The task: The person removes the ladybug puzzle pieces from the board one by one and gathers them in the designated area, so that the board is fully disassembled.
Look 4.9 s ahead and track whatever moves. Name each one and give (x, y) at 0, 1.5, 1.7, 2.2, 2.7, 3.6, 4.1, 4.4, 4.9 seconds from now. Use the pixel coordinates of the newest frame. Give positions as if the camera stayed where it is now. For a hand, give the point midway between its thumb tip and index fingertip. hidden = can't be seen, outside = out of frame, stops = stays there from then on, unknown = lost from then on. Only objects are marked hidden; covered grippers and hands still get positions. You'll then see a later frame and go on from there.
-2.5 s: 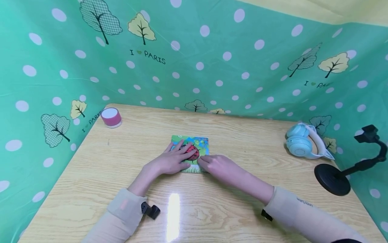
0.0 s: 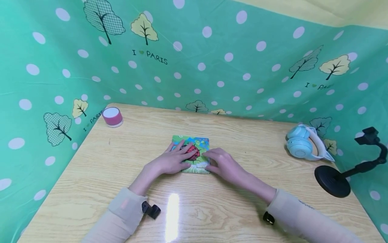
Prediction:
green and white puzzle piece: (203, 164) (246, 161) (258, 163) (274, 169) stops
right hand: (201, 162) (249, 161) (261, 163) (276, 169) (277, 171) (264, 143) (226, 136) (210, 136) (198, 147)

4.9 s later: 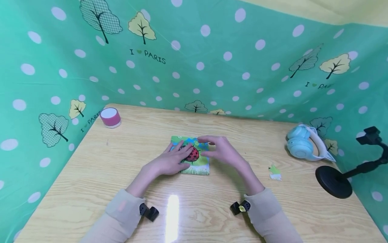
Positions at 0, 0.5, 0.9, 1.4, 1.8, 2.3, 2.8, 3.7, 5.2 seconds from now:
right hand: (197, 148) (198, 152) (198, 155) (198, 158) (199, 158) (198, 157) (197, 156) stops

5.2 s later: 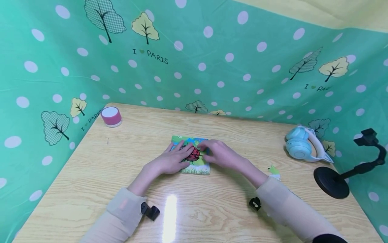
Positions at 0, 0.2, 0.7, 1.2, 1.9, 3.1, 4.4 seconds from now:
green puzzle piece with red spotted tab: (201, 153) (201, 153) (201, 153) (201, 152) (204, 150) (254, 144) (267, 156)
right hand: (198, 153) (197, 153) (197, 154) (197, 153) (202, 150) (255, 143) (267, 154)

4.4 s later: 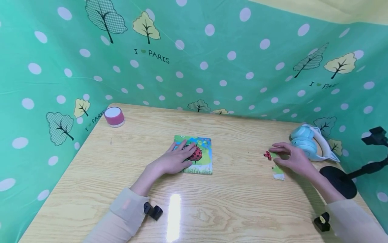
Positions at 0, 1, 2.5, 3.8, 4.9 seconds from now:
right hand: (271, 153) (250, 126) (201, 144) (203, 148) (203, 143)

